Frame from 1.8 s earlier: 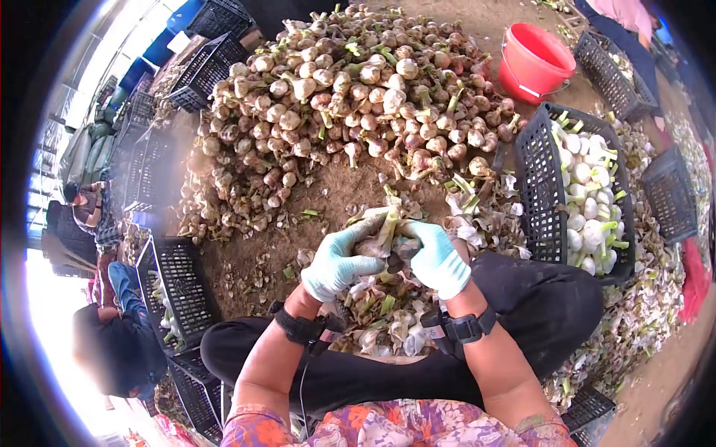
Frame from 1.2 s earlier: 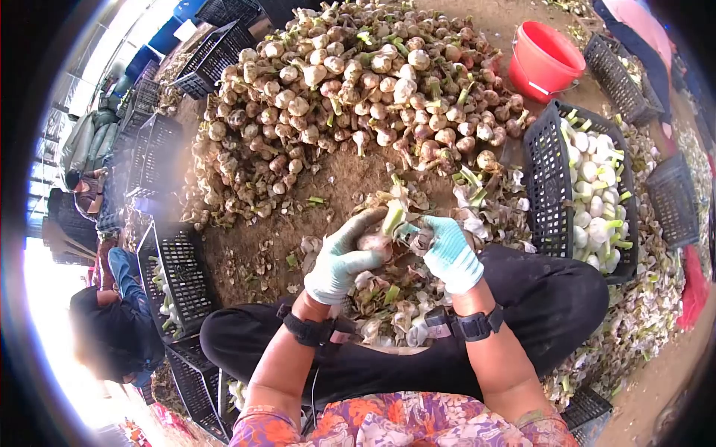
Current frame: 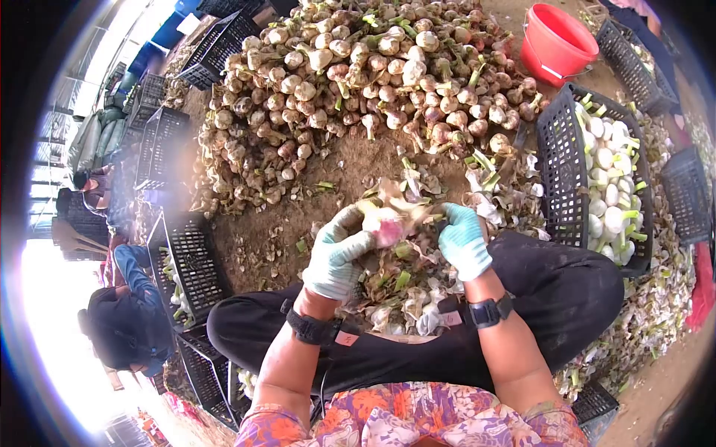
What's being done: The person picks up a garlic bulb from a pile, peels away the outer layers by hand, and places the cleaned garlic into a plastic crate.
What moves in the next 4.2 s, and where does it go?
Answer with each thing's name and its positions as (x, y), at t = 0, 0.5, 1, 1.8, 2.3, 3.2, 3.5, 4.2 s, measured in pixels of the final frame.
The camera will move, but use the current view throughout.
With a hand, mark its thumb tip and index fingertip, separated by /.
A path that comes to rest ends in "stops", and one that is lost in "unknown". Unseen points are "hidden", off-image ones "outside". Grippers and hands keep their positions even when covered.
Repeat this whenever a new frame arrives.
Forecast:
pinkish garlic bulb with green stem: (384, 227) (382, 241) (374, 243) (367, 244) (369, 255) (341, 238) (357, 238) (330, 250)
small peeling knife: (424, 242) (422, 244) (419, 251) (398, 267) (403, 257) (398, 259) (382, 269) hidden
left hand: (371, 233)/(374, 209) (374, 239)/(380, 217) (366, 237)/(371, 216) (356, 240)/(359, 223) (365, 242)/(370, 233) (320, 231)/(328, 214) (334, 229)/(344, 216) (303, 214)/(337, 217)
right hand: (434, 222)/(425, 217) (412, 237)/(406, 222) (415, 238)/(395, 224) (397, 248)/(392, 244) (395, 252)/(386, 228) (383, 257)/(390, 236) (380, 256)/(387, 245) (352, 284)/(351, 275)

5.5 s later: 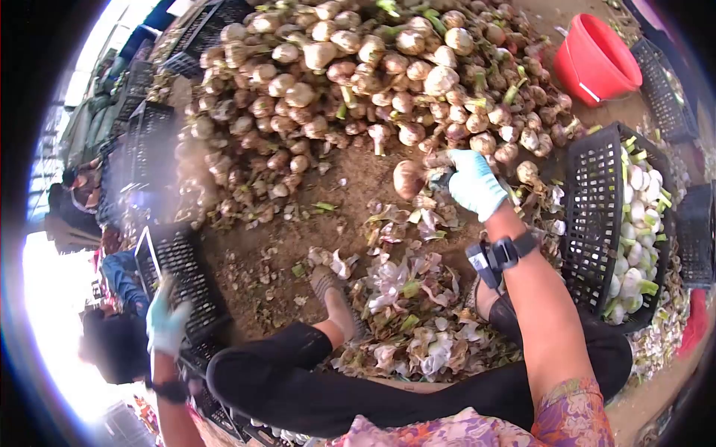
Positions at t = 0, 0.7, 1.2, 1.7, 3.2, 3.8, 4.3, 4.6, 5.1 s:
large garlic bulb with stem: (409, 179) (360, 355) (366, 369) (374, 373) (302, 366) hidden hidden hidden hidden
small peeling knife: (439, 178) (406, 374) (422, 382) (427, 382) (344, 388) (484, 264) (536, 199) (551, 176) (551, 176)
left hand: (190, 315)/(179, 285) (375, 402)/(368, 361) (327, 401)/(372, 363) (329, 352)/(362, 312) (259, 382)/(273, 353) (139, 323)/(144, 305) (359, 311)/(359, 285) (370, 307)/(367, 279) (357, 331)/(356, 305)
right hand: (438, 177)/(436, 164) (407, 370)/(397, 356) (415, 372)/(397, 357) (424, 369)/(413, 357) (339, 374)/(323, 359) (436, 233)/(440, 231) (530, 178)/(534, 168) (531, 193)/(533, 187) (520, 212)/(521, 207)

